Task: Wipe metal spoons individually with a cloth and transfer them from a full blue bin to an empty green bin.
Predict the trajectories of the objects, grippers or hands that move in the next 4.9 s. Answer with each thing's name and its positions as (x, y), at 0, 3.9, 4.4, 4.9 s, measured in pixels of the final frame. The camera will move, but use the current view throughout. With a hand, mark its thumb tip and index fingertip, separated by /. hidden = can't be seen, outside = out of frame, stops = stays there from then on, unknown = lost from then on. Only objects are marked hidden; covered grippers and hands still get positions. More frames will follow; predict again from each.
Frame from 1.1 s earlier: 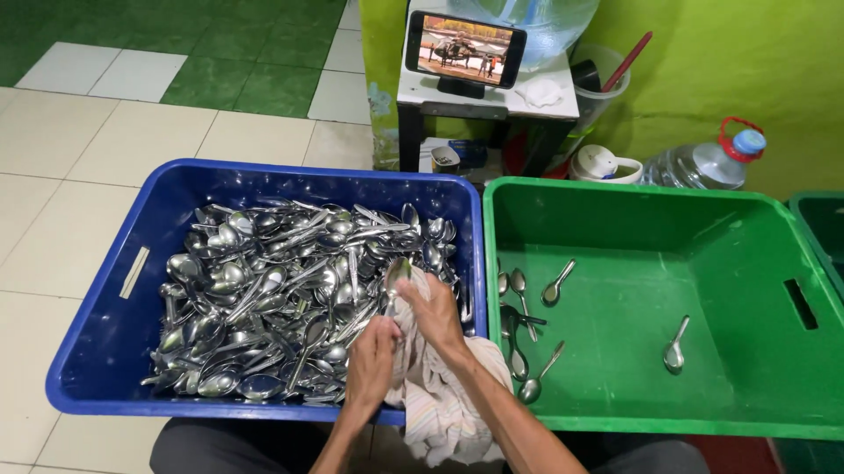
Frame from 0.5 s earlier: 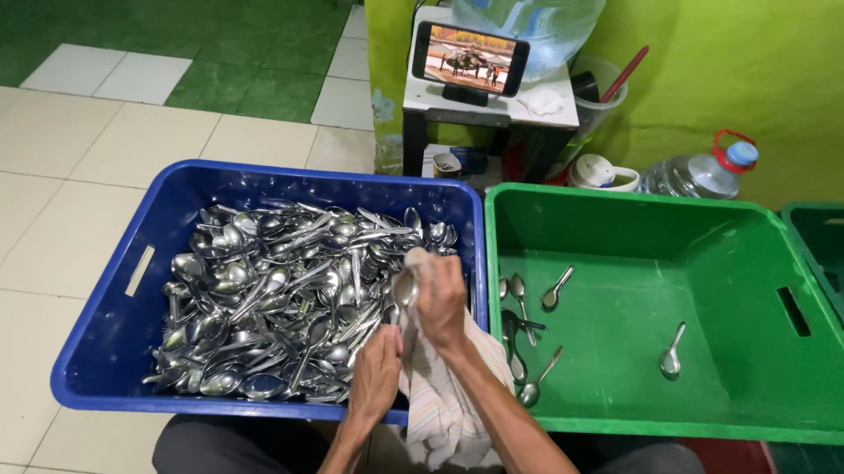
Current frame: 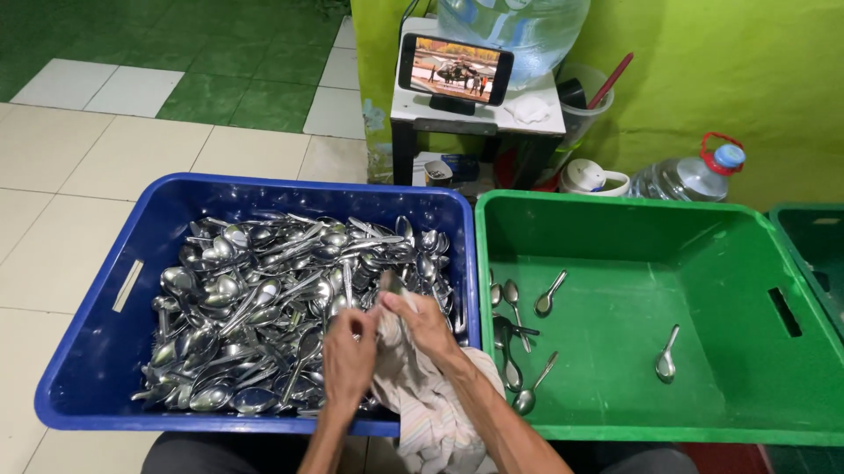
white striped cloth: (435, 395) (472, 399) (460, 392) (465, 394)
right hand: (388, 298)/(387, 317) (446, 304)/(442, 301) (445, 284)/(437, 283) (448, 286)/(436, 283)

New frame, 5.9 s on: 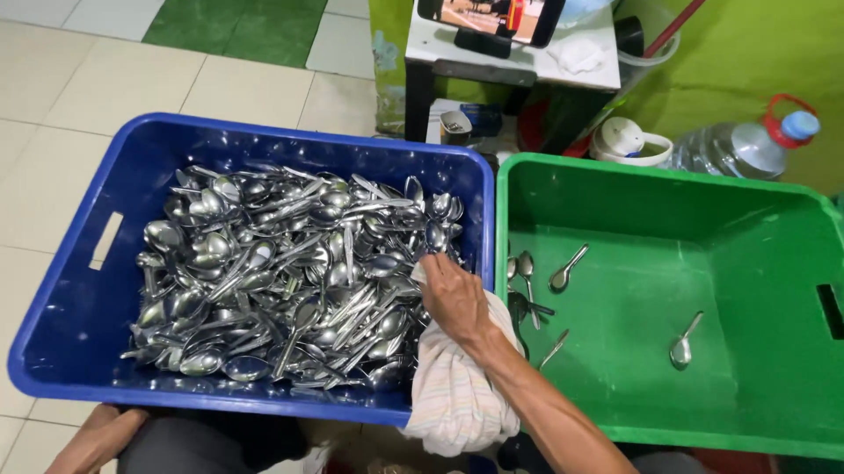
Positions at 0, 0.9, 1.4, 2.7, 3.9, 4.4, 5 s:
white striped cloth: (459, 382) (452, 389) (438, 365) (437, 365) (436, 368) (455, 383) (437, 382)
metal spoon: hidden (370, 281) (381, 271) (379, 262) (403, 276) (425, 250) (370, 257)
left hand: (151, 407)/(150, 399) (305, 305)/(294, 280) (371, 264)/(376, 293) (360, 238)/(365, 257) (386, 234)/(403, 217) (403, 290)/(448, 281) (351, 247)/(373, 234)
right hand: (438, 269)/(429, 273) (422, 283)/(416, 274) (391, 266)/(387, 247) (396, 280)/(399, 280) (421, 238)/(420, 232) (432, 225)/(433, 242) (377, 270)/(369, 257)

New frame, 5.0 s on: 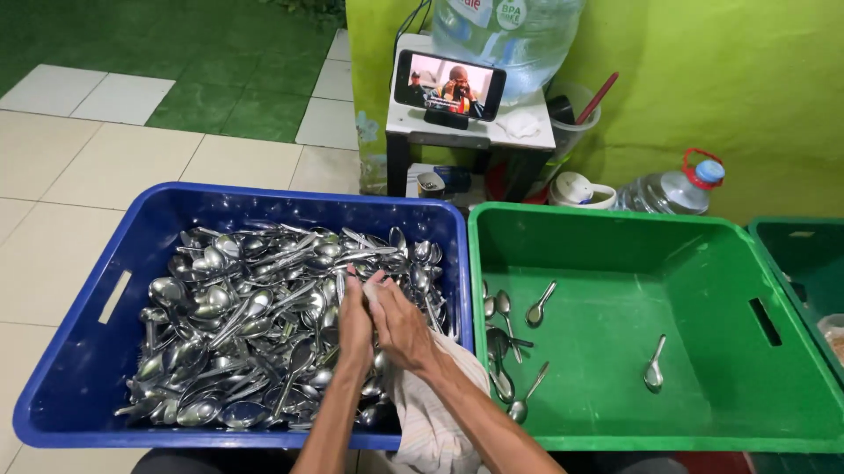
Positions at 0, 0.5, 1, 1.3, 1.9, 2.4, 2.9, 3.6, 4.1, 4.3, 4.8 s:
white striped cloth: (435, 408) (434, 404) (435, 403) (434, 402) (428, 409) (425, 394) (430, 394) (430, 393) (426, 392) (422, 392) (423, 383)
metal spoon: (367, 292) (368, 284) (388, 292) (373, 284) (331, 283) (360, 297) (390, 311) (389, 313) (389, 314) (367, 297) (339, 305)
left hand: (350, 283)/(369, 272) (354, 269)/(374, 258) (396, 301)/(397, 279) (374, 277)/(378, 258) (308, 265)/(309, 247) (405, 298)/(396, 254) (382, 285)/(398, 269) (375, 275)/(399, 280) (371, 279)/(383, 260) (347, 272)/(365, 262) (310, 269)/(341, 263)
right hand: (373, 305)/(365, 294) (373, 305)/(361, 288) (393, 283)/(390, 269) (383, 294)/(383, 280) (360, 337)/(361, 356) (407, 282)/(397, 278) (386, 296)/(395, 295) (379, 289)/(376, 287) (379, 303)/(369, 294) (368, 327)/(362, 315) (388, 300)/(368, 297)

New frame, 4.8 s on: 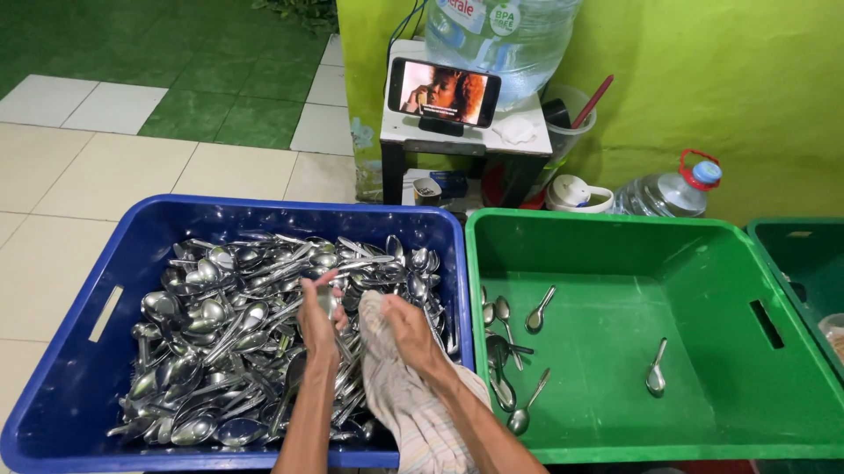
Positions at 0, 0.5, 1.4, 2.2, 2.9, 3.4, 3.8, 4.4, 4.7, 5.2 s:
white striped cloth: (417, 395) (420, 401) (419, 398) (455, 382) (427, 388) (432, 390) (435, 398) (438, 402) (435, 403) (433, 390)
metal spoon: (331, 316) (389, 338) (358, 271) hidden hidden hidden hidden hidden hidden hidden
metal spoon: hidden hidden hidden hidden hidden (333, 299) (367, 296) (376, 314) (377, 311) (351, 297)
left hand: (300, 280)/(332, 274) (381, 300)/(390, 290) (313, 276)/(335, 270) (324, 293)/(326, 288) (307, 295)/(307, 292) (320, 325)/(323, 331) (347, 327)/(354, 340) (361, 337)/(370, 354) (361, 334)/(369, 351) (333, 333)/(349, 330)
right hand: (380, 310)/(360, 308) (387, 294)/(391, 289) (386, 306)/(391, 302) (496, 287)/(508, 268) (416, 298)/(419, 289) (410, 285)/(418, 282) (398, 294)/(401, 280) (395, 288)/(397, 292) (389, 292)/(392, 293) (417, 322)/(412, 311)

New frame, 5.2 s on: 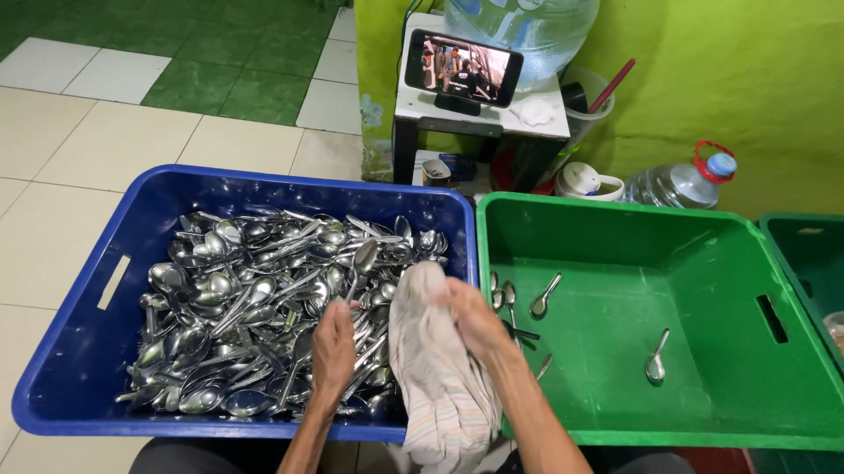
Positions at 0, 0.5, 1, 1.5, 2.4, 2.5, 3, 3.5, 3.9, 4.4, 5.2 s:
white striped cloth: (438, 369) (455, 375) (447, 342) (437, 375) (435, 369) (436, 374) (431, 372) (430, 383) (437, 379) (427, 366) (425, 381)
metal spoon: (357, 274) (356, 275) (364, 274) (381, 294) (387, 298) (383, 298) (392, 285) (397, 291) (389, 302) (388, 265) (396, 265)
left hand: (339, 309)/(354, 307) (344, 307)/(353, 319) (354, 309)/(365, 320) (365, 316)/(372, 326) (365, 320)/(374, 331) (363, 318)/(373, 331) (367, 318)/(375, 332) (366, 321)/(371, 340) (370, 322)/(376, 334) (376, 311)/(392, 322) (385, 312)/(392, 333)
right hand: (424, 301)/(419, 290) (484, 279)/(474, 288) (438, 232)/(443, 214) (397, 276)/(390, 270) (412, 259)/(407, 270) (403, 270)/(403, 255) (422, 263)/(410, 258) (413, 277)/(411, 266) (403, 280)/(397, 272) (424, 269)/(427, 262) (416, 284)/(410, 273)

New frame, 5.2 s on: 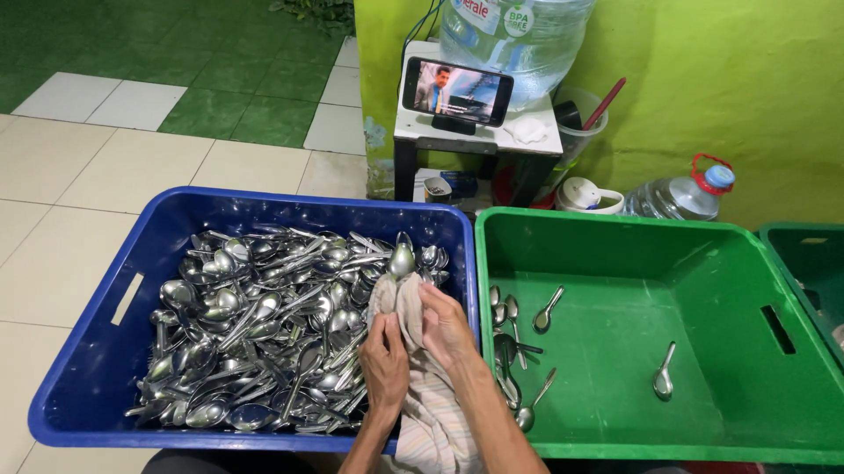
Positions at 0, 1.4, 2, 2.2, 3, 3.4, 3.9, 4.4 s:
white striped cloth: (429, 388) (420, 385) (425, 388) (425, 389) (427, 389) (440, 376) (442, 377) (444, 383)
metal spoon: (400, 274) (373, 281) (325, 271) (353, 290) (353, 264) (363, 272) (391, 292) (383, 297)
left hand: (389, 319)/(395, 340) (369, 274)/(382, 272) (314, 244)/(327, 264) (342, 256)/(363, 291) (376, 278)/(400, 297) (353, 291)/(380, 294) (370, 321)/(393, 322) (379, 329)/(390, 327)
right hand: (419, 293)/(414, 282) (382, 302)/(372, 294) (369, 341)/(362, 327) (373, 332)/(368, 342) (380, 322)/(389, 340) (427, 268)/(440, 250) (416, 258)/(413, 249) (403, 272)/(403, 276)

